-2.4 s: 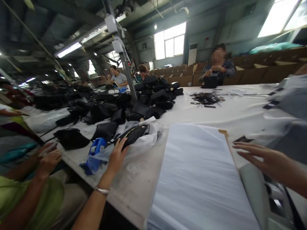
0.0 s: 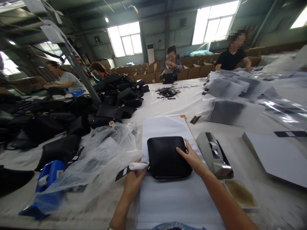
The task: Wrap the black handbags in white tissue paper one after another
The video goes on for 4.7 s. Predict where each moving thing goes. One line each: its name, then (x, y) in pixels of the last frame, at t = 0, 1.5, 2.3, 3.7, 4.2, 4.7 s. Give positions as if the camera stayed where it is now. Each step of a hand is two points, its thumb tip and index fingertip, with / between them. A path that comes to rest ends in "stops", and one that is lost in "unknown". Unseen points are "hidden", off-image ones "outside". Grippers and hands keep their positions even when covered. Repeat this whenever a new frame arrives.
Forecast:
white tissue paper sheet: (172, 181) (168, 137) (171, 177) (174, 185) stops
left hand: (146, 167)/(141, 158) (156, 158)/(160, 151) (160, 212)/(163, 193) unknown
right hand: (177, 146)/(186, 138) (171, 119)/(171, 120) (201, 210)/(193, 190) (225, 229)/(216, 221) (229, 199)/(231, 189) (190, 163)/(192, 149)

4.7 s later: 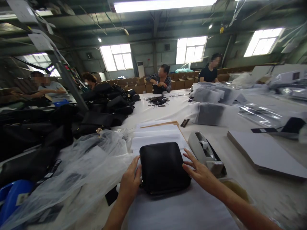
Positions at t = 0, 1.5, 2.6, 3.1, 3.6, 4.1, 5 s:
black handbag with tag: (164, 167) (164, 176) hidden hidden (166, 172) (166, 176) (166, 176)
white tissue paper sheet: (166, 182) (166, 149) (167, 146) (167, 146) (166, 149) stops
left hand: (140, 165)/(140, 156) (162, 131)/(163, 127) (157, 129)/(156, 128) (154, 132)/(152, 132) (142, 131)/(139, 127) (133, 136)/(133, 134) (132, 138)/(133, 137)
right hand: (184, 162)/(185, 148) (186, 175)/(189, 158) unknown

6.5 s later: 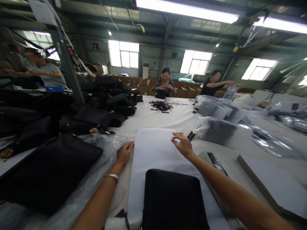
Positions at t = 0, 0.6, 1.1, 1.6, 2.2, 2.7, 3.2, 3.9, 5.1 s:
white tissue paper sheet: (163, 163) (175, 167) (176, 215) (175, 211) (179, 203) (180, 206) (178, 213) (182, 218) (176, 189)
left hand: (132, 143)/(134, 142) (156, 146)/(157, 127) (133, 225)/(145, 216) outside outside/(200, 224) outside outside outside outside/(168, 222)
right hand: (172, 139)/(172, 140) (196, 170)/(195, 154) outside outside outside/(211, 227) outside outside outside unknown

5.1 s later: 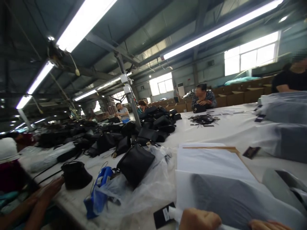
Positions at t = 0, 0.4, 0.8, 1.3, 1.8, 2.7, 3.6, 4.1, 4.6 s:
white tissue paper sheet: (225, 201) (227, 215) (227, 213) (225, 213) (225, 212) (222, 212) (222, 210) (223, 214) (222, 213)
piece of clear tape: hidden hidden hidden hidden outside outside (257, 211) stops
left hand: outside/(216, 227) (195, 199)/(202, 193) outside outside/(237, 225) stops

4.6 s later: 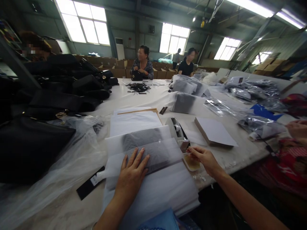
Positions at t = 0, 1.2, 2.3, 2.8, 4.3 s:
white tissue paper sheet: (143, 153) (140, 154) (136, 155) (140, 153) (144, 151)
piece of clear tape: (187, 151) (148, 160) (134, 160) (130, 151) (131, 151)
left hand: (143, 167)/(150, 156) (135, 161)/(135, 145) (131, 160)/(133, 161) (126, 156)/(132, 150) (126, 155)/(131, 153)
right hand: (189, 148)/(187, 150) (156, 159)/(148, 162) (140, 162)/(137, 162) (135, 149)/(140, 149) (133, 148)/(140, 137)

